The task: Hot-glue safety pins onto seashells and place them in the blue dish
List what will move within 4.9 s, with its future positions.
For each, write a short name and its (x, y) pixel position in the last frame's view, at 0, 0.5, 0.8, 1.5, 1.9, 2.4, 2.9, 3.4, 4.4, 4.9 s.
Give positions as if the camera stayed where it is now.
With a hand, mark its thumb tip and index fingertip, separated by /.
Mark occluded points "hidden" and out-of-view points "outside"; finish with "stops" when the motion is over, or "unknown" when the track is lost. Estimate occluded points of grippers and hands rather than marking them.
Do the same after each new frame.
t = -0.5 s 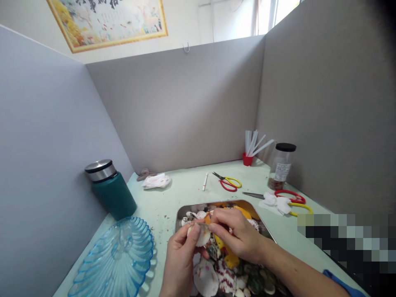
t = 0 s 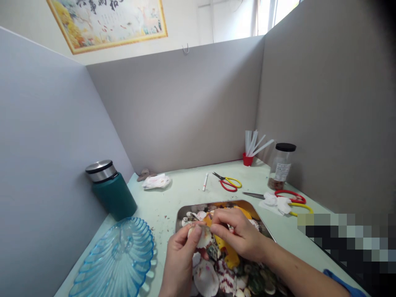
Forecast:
white seashell with safety pin: (202, 236) (203, 235) (202, 233) (187, 225) (192, 227) (196, 231) (196, 230) (196, 230) (194, 230) (183, 230)
yellow hot glue gun: (228, 252) (228, 252) (228, 252) (236, 215) (234, 215) (230, 230) (228, 237) (228, 238) (230, 242) (229, 244)
left hand: (200, 227)/(206, 222) (204, 227)/(206, 218) (198, 222)/(201, 222) (186, 219)/(186, 219) (189, 218)/(190, 221) (195, 220)/(196, 226) (193, 220)/(193, 226) (194, 221)/(194, 227) (192, 219)/(192, 225) (180, 219)/(180, 223)
right hand: (211, 226)/(221, 237) (213, 222)/(220, 233) (208, 220)/(215, 228) (244, 225)/(243, 227) (225, 229)/(221, 222) (224, 240)/(222, 233) (232, 239)/(222, 226) (231, 239)/(220, 227) (231, 241)/(219, 227) unknown

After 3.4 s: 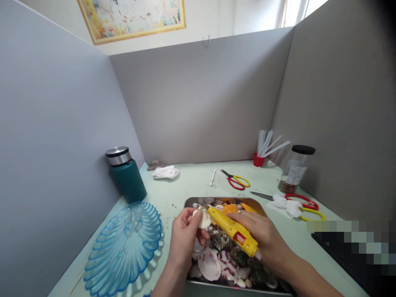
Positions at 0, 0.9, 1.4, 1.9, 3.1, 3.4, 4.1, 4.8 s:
white seashell with safety pin: (204, 219) (202, 218) (191, 217) (205, 219) stops
left hand: (203, 209)/(201, 216) (201, 208)/(200, 213) (190, 206)/(189, 211) (201, 212)/(202, 213) (200, 211)/(201, 208) (201, 211)/(203, 207) (202, 211)/(206, 209) (203, 212)/(207, 210)

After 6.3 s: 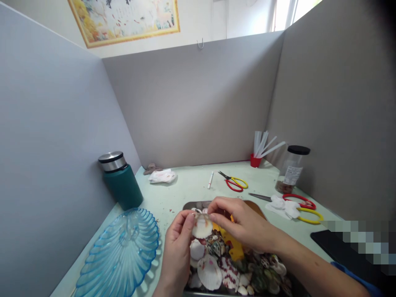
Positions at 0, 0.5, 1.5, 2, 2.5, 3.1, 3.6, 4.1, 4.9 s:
left hand: (194, 215)/(197, 217) (201, 217)/(204, 214) (195, 217)/(199, 220) (197, 216)/(200, 220) (200, 217)/(204, 216) (201, 217)/(206, 216) stops

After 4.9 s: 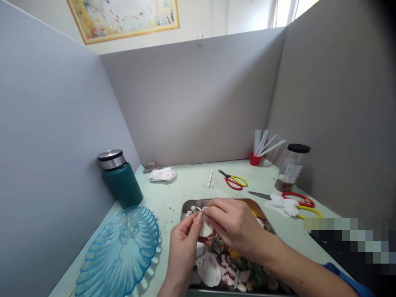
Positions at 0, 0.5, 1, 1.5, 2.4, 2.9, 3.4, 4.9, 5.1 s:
left hand: (203, 216)/(207, 212) (198, 215)/(199, 211) (197, 214)/(200, 216) (199, 215)/(200, 217) (201, 218)/(203, 216) (197, 214)/(198, 216) (200, 217)/(201, 220) (203, 216)/(205, 216) (201, 216)/(203, 214)

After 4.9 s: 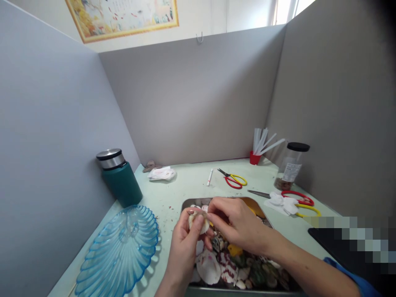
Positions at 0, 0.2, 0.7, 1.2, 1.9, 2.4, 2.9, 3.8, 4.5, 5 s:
white seashell with safety pin: (200, 221) (198, 221) (200, 224) (192, 218) (197, 220) (203, 223) (202, 223) (204, 225) (203, 225) (199, 220)
yellow hot glue gun: (234, 248) (234, 248) (234, 248) (234, 248) (252, 196) (241, 228) (237, 238) (237, 237) (236, 240) (237, 236)
left hand: (203, 214)/(205, 215) (201, 214)/(203, 213) (202, 214)/(203, 215) (194, 210)/(194, 208) (199, 212)/(197, 209) (204, 213)/(201, 214) (205, 215)/(203, 218) (207, 216)/(204, 219) (205, 215)/(202, 218) (199, 213)/(196, 213)
right hand: (210, 215)/(213, 223) (208, 219)/(209, 219) (211, 217)/(210, 220) (228, 216)/(229, 213) (248, 209)/(236, 205) (233, 240)/(237, 240) (236, 245)/(235, 242) (236, 245)/(234, 240) (234, 243)/(234, 241) (235, 241)/(236, 240)

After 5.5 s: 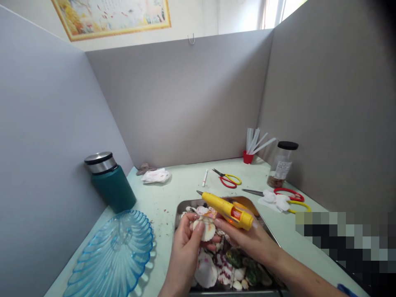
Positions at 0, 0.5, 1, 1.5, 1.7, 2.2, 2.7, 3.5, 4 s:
white seashell with safety pin: (205, 229) (211, 233) (212, 231) (211, 233) (212, 233) (213, 234) (204, 229) (204, 229) (206, 231)
yellow hot glue gun: (228, 211) (232, 214) (235, 214) (236, 216) (235, 215) (235, 215) (230, 217) (229, 247) (229, 247)
left hand: (207, 220)/(203, 219) (203, 218)/(206, 220) (204, 220)/(206, 220) (204, 221)/(206, 222) (204, 221)/(206, 222) (209, 225)/(210, 223) (201, 218)/(201, 221) stops
right hand: (217, 219)/(217, 220) (222, 222)/(224, 226) (222, 221)/(224, 224) (223, 223)/(227, 230) (223, 222)/(225, 228) (222, 223)/(224, 227) (222, 224)/(223, 224) (212, 222)/(209, 222) (214, 225)/(206, 221)

